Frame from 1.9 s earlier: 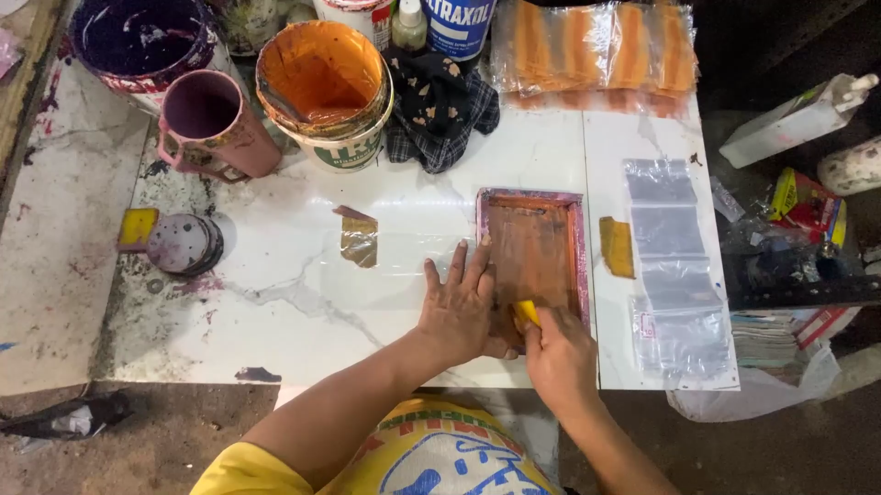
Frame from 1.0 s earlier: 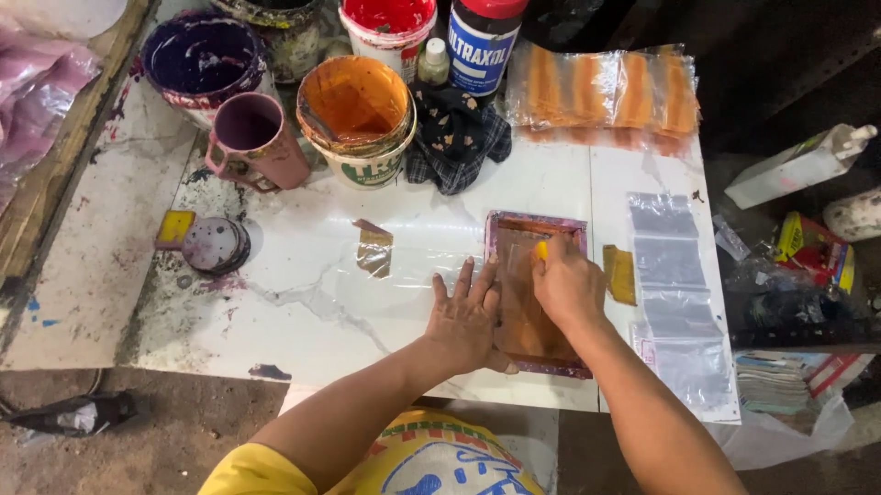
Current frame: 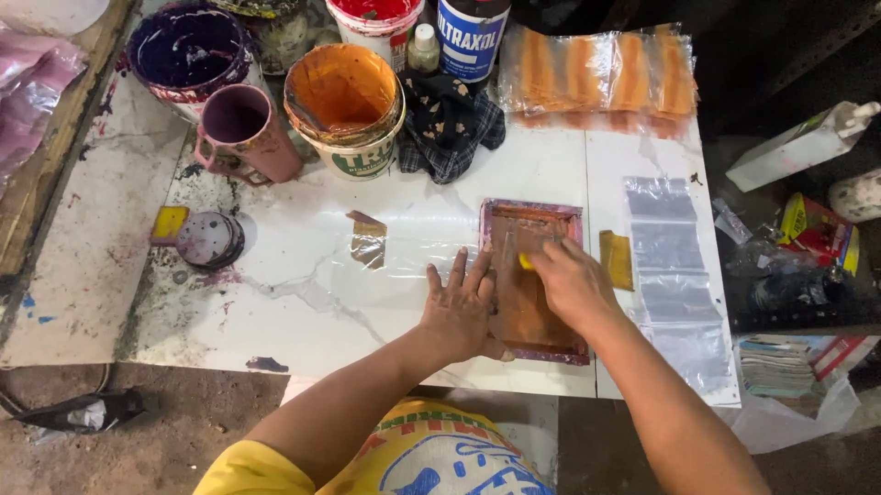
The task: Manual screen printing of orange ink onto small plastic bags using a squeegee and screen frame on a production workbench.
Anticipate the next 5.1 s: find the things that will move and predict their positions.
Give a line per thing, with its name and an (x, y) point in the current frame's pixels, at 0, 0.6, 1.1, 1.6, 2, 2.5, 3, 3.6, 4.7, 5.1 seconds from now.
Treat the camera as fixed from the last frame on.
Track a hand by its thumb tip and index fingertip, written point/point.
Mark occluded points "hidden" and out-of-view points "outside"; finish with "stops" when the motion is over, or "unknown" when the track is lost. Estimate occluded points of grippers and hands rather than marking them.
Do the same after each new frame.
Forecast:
small yellow squeegee: (527, 260) (540, 265) (536, 229) (523, 287) (534, 222) (518, 334) (543, 227) (533, 330) (541, 236) (537, 220)
right hand: (539, 266)/(536, 269) (542, 277)/(544, 268) (546, 237)/(547, 231) (541, 292)/(531, 289) (547, 230)/(542, 222) (533, 337)/(529, 339) (552, 235)/(550, 230) (547, 343)/(541, 330) (543, 244)/(549, 238) (545, 228)/(545, 224)

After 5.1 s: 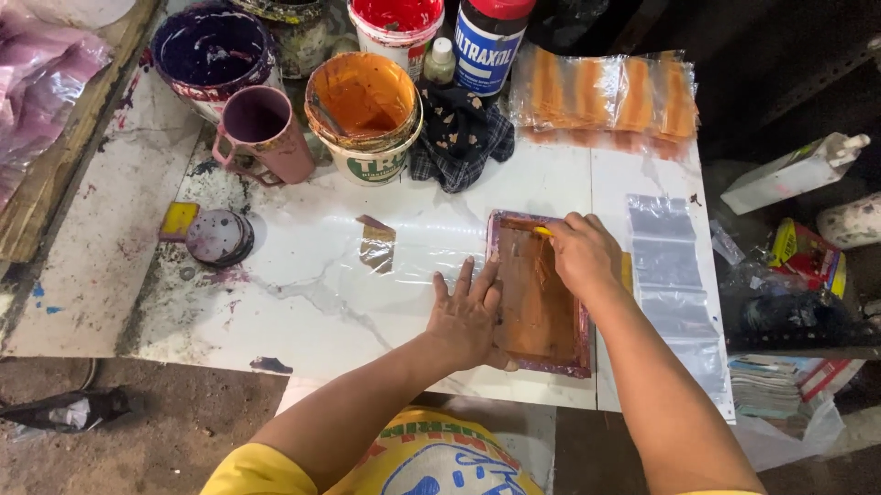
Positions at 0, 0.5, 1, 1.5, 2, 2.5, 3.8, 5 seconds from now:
small yellow squeegee: (544, 231) (531, 340) (544, 246) (548, 247) (544, 254) (545, 243) (528, 354) (536, 341)
left hand: (514, 365)/(498, 284) (514, 367)/(496, 289) (518, 366)/(498, 284) (520, 365)/(498, 284) (515, 366)/(496, 286) (511, 373)/(497, 288) (510, 370)/(498, 285) (502, 346)/(503, 271)
right hand: (551, 240)/(550, 236) (543, 350)/(540, 351) (556, 253)/(552, 246) (549, 256)/(558, 254) (545, 264)/(550, 245) (556, 248)/(556, 255) (533, 366)/(535, 366) (548, 337)/(541, 342)

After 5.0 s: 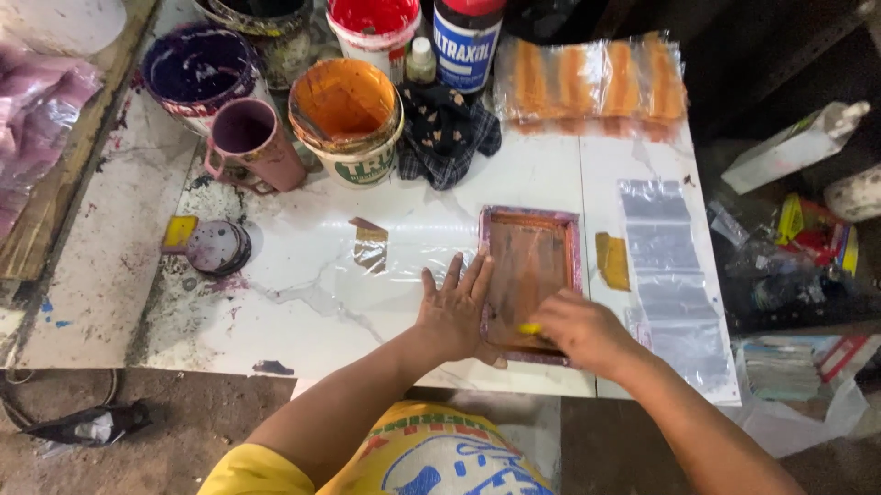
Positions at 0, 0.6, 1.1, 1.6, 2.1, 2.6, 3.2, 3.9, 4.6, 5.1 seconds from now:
small yellow squeegee: (530, 329) (526, 262) (531, 290) (535, 236) (546, 232) (538, 237) (522, 325) (524, 231) (531, 254) (500, 305)
left hand: (495, 335)/(492, 261) (505, 361)/(489, 270) stops
right hand: (541, 324)/(535, 329) (534, 262)/(529, 264) (525, 301)/(529, 298) (538, 244)/(546, 246) (548, 241)/(556, 239) (551, 243)/(553, 246) (524, 333)/(525, 328) (533, 237)/(528, 234) (537, 260)/(539, 248) (509, 302)/(502, 310)

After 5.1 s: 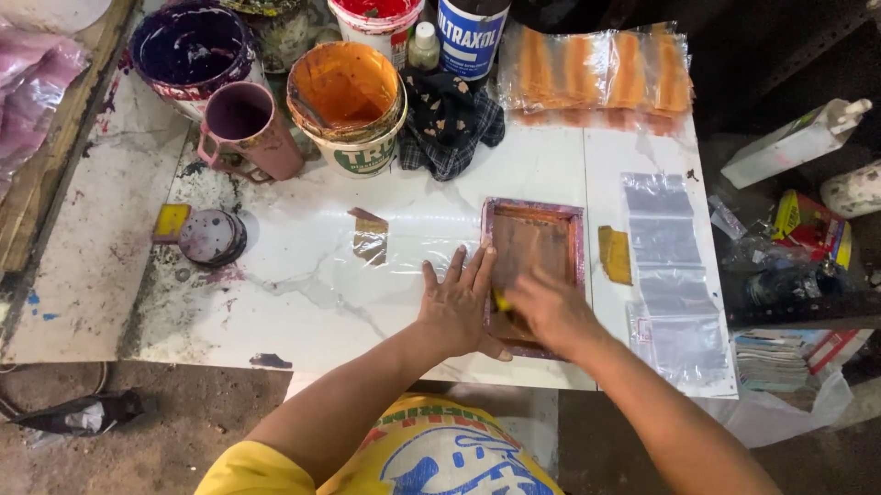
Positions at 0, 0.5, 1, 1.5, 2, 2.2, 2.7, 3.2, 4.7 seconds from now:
small yellow squeegee: (502, 301) (552, 235) (546, 232) (536, 222) (527, 296) (522, 340) (544, 224) (540, 333) (515, 229)
right hand: (512, 298)/(504, 306) (556, 243)/(559, 243) (548, 237)/(555, 240) (542, 226)/(547, 225) (536, 300)/(536, 307) (537, 349)/(528, 340) (551, 228)/(555, 233) (550, 342)/(550, 342) (521, 234)/(519, 234)

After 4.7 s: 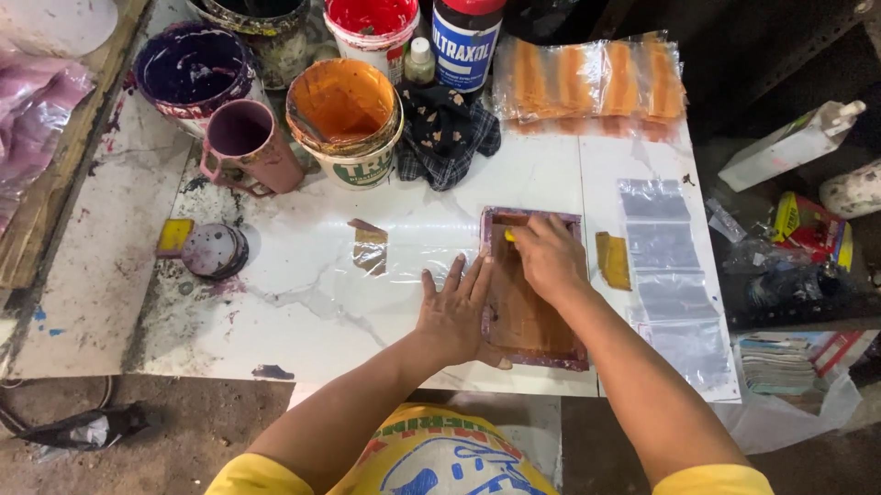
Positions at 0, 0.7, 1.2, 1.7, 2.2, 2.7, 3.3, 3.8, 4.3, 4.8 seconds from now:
small yellow squeegee: (512, 235) (544, 283) (526, 242) (537, 282) (541, 276) (546, 268) (514, 316) (540, 238) (538, 246) (545, 242)
left hand: (499, 350)/(493, 264) (506, 368)/(491, 274) stops
right hand: (518, 240)/(516, 240) (544, 292)/(547, 286) (532, 246)/(526, 247) (549, 292)/(543, 280) (550, 282)/(549, 285) (545, 277)/(546, 272) (524, 320)/(520, 321) (549, 247)/(549, 243) (536, 253)/(543, 252) (546, 252)/(551, 249)

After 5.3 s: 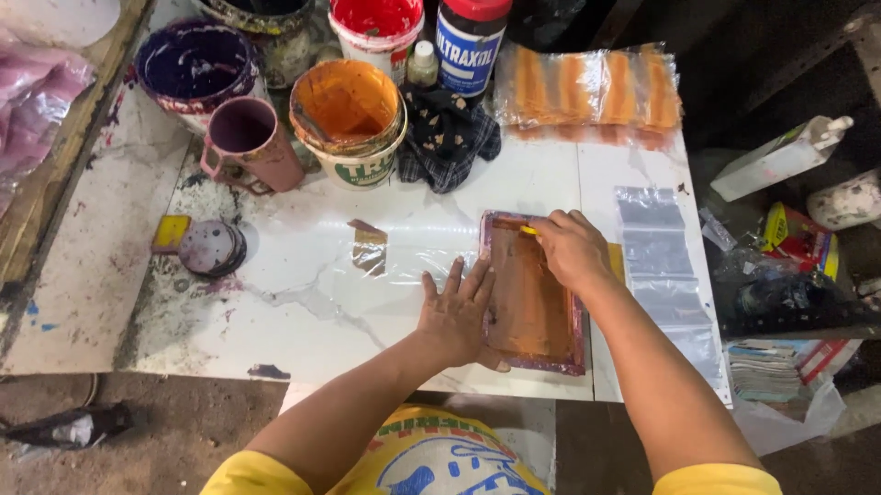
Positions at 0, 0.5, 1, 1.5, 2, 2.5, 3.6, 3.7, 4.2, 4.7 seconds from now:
small yellow squeegee: (529, 230) (525, 355) (526, 238) (504, 349) (543, 248) (527, 337) (539, 337) (532, 342) (537, 234) (524, 357)
right hand: (539, 235)/(535, 232) (540, 362)/(528, 345) (533, 247)/(532, 239) (520, 344)/(523, 351) (550, 257)/(552, 249) (542, 342)/(539, 347) (549, 345)/(547, 347) (539, 350)/(537, 348) (546, 244)/(542, 235) (552, 366)/(528, 348)

